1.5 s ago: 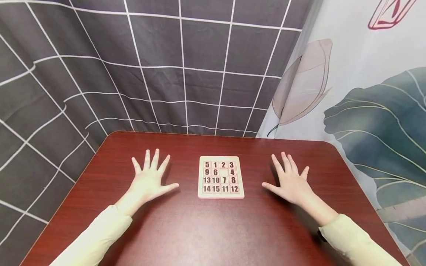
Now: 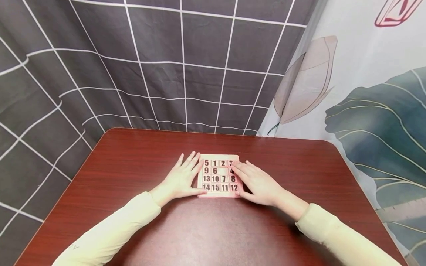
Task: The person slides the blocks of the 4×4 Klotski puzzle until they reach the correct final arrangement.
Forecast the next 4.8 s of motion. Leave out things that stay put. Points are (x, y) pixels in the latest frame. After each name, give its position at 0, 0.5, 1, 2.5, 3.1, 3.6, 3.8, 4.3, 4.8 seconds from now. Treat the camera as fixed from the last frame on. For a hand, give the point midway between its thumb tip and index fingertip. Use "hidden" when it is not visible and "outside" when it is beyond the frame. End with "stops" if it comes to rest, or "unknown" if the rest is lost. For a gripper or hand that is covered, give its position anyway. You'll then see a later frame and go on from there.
number 11 tile: (225, 188) (225, 188) (225, 188) (224, 187) (224, 185) (224, 179) stops
right hand: (236, 180) (230, 188) (229, 189) (231, 196) (232, 195) (231, 188) (231, 188) (244, 195) (240, 200)

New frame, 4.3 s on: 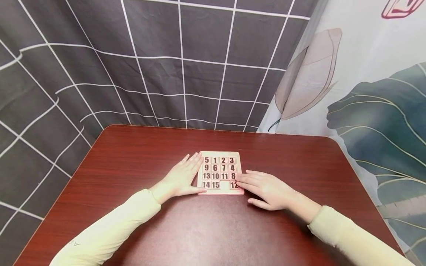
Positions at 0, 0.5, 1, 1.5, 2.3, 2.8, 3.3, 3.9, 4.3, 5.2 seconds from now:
number 12 tile: (234, 185) (229, 185) (225, 185) stops
number 8 tile: (233, 177) (233, 177) (233, 177) (234, 177) (234, 186) stops
number 4 tile: (232, 168) (232, 168) (232, 168) (232, 168) (232, 168) (232, 168) (233, 176) stops
number 3 tile: (232, 160) (232, 160) (232, 160) (232, 160) (232, 160) (232, 160) (232, 160) (232, 160) (231, 161) (233, 169)
right hand: (244, 193) (240, 198) (237, 192) (240, 190) (243, 192) (241, 181) (242, 189) (241, 176) (240, 173) (234, 172)

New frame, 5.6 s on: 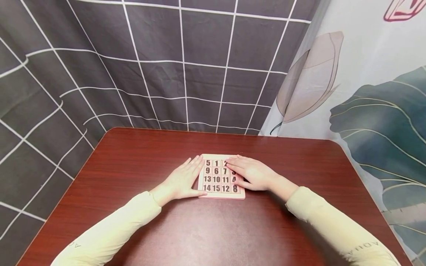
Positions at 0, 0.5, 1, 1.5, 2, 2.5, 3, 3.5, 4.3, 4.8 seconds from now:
right hand: (233, 175) (240, 174) (226, 172) (223, 174) (228, 173) (215, 173) (221, 173) (217, 177) (215, 171) (215, 175)

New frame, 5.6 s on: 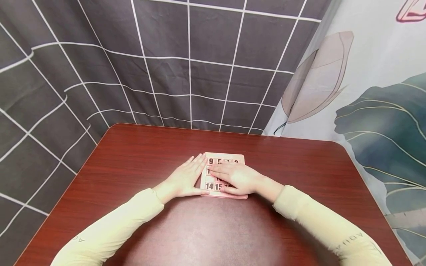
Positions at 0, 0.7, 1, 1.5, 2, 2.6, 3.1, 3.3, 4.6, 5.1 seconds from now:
number 12 tile: hidden hidden hidden hidden hidden hidden hidden (228, 187) (219, 187) (219, 187)
number 8 tile: hidden hidden hidden hidden hidden hidden hidden hidden (237, 188) (228, 187)
number 14 tile: (209, 186) (209, 186) (209, 183) (210, 178) stops
number 15 tile: (218, 187) (218, 187) (218, 187) (218, 187) (219, 187) (210, 187) stops
right hand: (218, 182) (219, 191) (218, 198) (217, 188) (227, 196) (219, 197) (233, 198) (235, 199) (245, 202) (237, 200)

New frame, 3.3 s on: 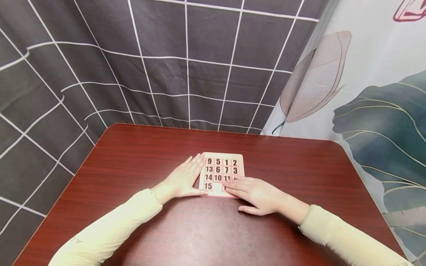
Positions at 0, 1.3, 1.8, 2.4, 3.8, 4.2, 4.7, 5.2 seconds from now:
number 12 tile: (227, 187) (218, 187) stops
number 8 tile: hidden (236, 188) (227, 187) stops
number 4 tile: hidden (236, 178) (236, 178) (236, 179) (236, 187) stops
right hand: (234, 199) (244, 202) (235, 200) (244, 193) (242, 190) (244, 184) (243, 174) (244, 182)

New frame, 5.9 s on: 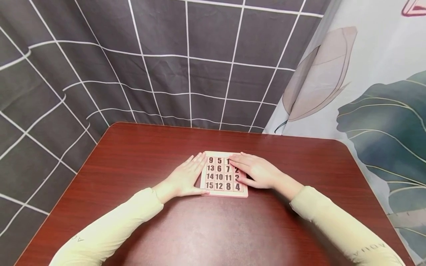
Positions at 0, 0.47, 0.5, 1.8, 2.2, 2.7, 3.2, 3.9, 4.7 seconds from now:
right hand: (236, 172) (238, 171) (239, 171) (225, 171) (232, 171) (225, 169) (219, 169) (224, 171) (218, 173)

